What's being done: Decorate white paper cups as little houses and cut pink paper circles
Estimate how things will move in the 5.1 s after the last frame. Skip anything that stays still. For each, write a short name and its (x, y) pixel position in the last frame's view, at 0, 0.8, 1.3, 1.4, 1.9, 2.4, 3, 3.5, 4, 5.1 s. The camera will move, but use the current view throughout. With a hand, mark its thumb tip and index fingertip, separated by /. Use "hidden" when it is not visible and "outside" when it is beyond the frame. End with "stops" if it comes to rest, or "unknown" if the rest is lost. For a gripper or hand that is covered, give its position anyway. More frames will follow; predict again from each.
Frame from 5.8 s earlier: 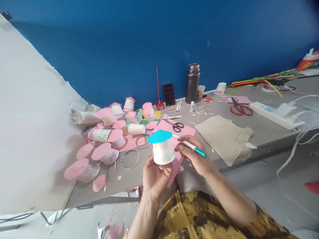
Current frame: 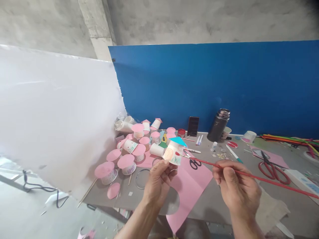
long red paintbrush: (234, 171) (230, 171) (232, 172) (233, 172) (233, 171) (209, 180) (193, 174) (230, 189) hidden (228, 189)
left hand: (169, 161)/(168, 162) (165, 162)/(164, 164) (164, 162)/(165, 161) (165, 162)/(165, 161) (164, 164)/(163, 161) (167, 163)/(167, 161) (174, 167)/(174, 167) (168, 161)/(167, 163) (169, 164)/(170, 167) (171, 166)/(171, 171)
right hand: (226, 168)/(220, 166) (222, 169)/(215, 167) (223, 169)/(219, 167) (224, 169)/(220, 168) (224, 168)/(220, 167) (194, 165)/(196, 162) (188, 164)/(185, 167) (238, 188)/(215, 174) unknown

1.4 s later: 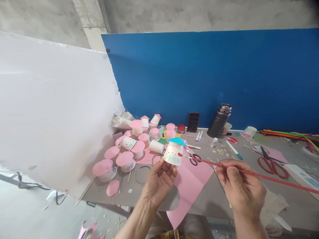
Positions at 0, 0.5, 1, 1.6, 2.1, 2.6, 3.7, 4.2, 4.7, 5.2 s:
long red paintbrush: (237, 170) (236, 169) (211, 178) (194, 172) (234, 188) hidden (232, 188) (232, 188) (238, 185) (242, 187)
left hand: (164, 160)/(164, 159) (164, 161)/(163, 159) (167, 161)/(167, 159) (175, 165)/(174, 165) (168, 159)/(167, 161) (170, 162)/(170, 164) (171, 164)/(171, 169) (170, 164)/(170, 166) stops
right hand: (227, 167)/(223, 165) (227, 166)/(222, 165) (195, 163)/(197, 160) (188, 162)/(186, 165) (243, 188)/(217, 172) unknown

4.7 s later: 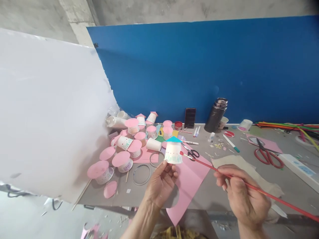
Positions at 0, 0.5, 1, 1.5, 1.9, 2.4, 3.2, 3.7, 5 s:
white paper cup house with blue roof: (173, 150) (174, 151) (173, 151) (171, 152) (170, 154) (168, 158) (170, 151) (171, 154) (179, 159)
long red paintbrush: (236, 179) (241, 181) (245, 180) (248, 181) (248, 179) (246, 181) (247, 177) (243, 186) (243, 194)
left hand: (167, 161)/(167, 162) (167, 163)/(168, 163) (166, 164)/(167, 163) (168, 164)/(166, 161) (169, 166)/(167, 159) (171, 171)/(166, 166) (164, 160)/(163, 162) (168, 171)/(169, 170) (170, 176)/(173, 178)
right hand: (233, 178)/(219, 172) (237, 176)/(221, 172) (242, 176)/(226, 171) (244, 177)/(229, 173) (243, 175)/(228, 171) (244, 179)/(228, 175) (252, 174)/(238, 174) (253, 186)/(241, 182) (234, 191)/(226, 186)

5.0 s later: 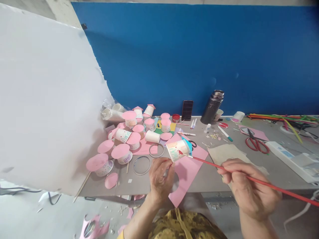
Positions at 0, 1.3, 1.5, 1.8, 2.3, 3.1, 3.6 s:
long red paintbrush: (239, 175) (241, 176) (244, 174) (246, 174) (250, 174) (252, 174) (254, 174)
left hand: (171, 164)/(174, 165) (173, 159)/(173, 161) (172, 158)/(171, 160) stops
right hand: (232, 172)/(225, 169) (225, 171)/(218, 169) (232, 172)/(225, 169) (230, 170)/(223, 167) (236, 171)/(229, 168) (238, 170)/(231, 167) (239, 169)/(232, 167)

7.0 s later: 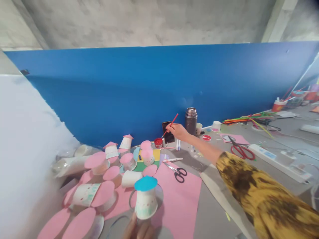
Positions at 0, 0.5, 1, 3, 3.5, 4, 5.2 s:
white paper cup house with blue roof: hidden hidden (140, 198) (43, 223) (50, 215) (56, 209) (56, 209)
long red paintbrush: (170, 125) (155, 126) stops
right hand: (167, 127)/(166, 132) (153, 130)/(154, 127) (159, 135)/(162, 135) unknown

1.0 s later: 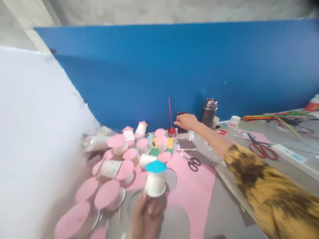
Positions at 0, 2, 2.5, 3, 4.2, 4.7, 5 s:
white paper cup house with blue roof: (156, 179) (79, 186) (83, 180) (86, 176) stops
white and pink marker: hidden hidden hidden hidden (185, 151) (197, 141) (190, 145)
left hand: (147, 191)/(145, 203) (67, 207)/(64, 214) unknown

